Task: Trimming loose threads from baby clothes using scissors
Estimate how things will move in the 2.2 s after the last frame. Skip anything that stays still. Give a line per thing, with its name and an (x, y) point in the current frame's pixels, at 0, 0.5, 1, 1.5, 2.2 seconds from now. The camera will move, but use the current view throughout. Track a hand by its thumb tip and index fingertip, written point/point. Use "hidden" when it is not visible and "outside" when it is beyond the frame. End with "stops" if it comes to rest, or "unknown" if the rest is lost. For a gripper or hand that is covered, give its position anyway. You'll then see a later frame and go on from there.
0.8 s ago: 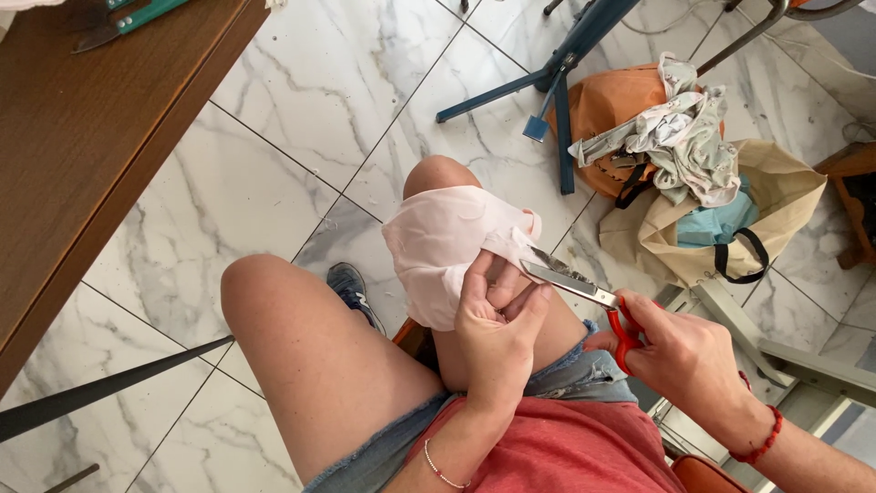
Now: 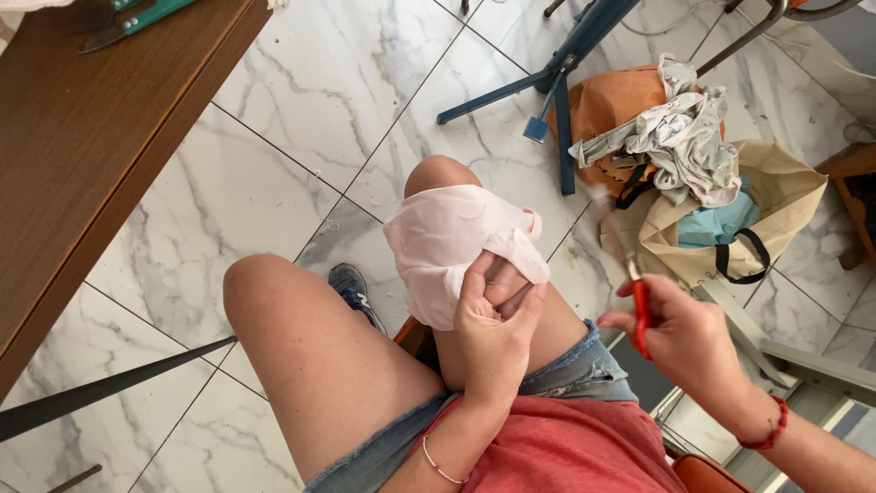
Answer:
red-handled scissors: (634, 278) (567, 396) stops
small pale pink fabric piece: (521, 256) (501, 294) (525, 332) (538, 351) (552, 329)
left hand: (543, 286)/(505, 243) (489, 297)/(495, 278) (542, 355)/(532, 345) (538, 382)/(538, 331) (490, 341)/(506, 319)
right hand: (605, 324)/(632, 300) (622, 404)/(582, 389) (582, 368)/(571, 364) (554, 361)/(538, 346) (600, 331)/(597, 339)

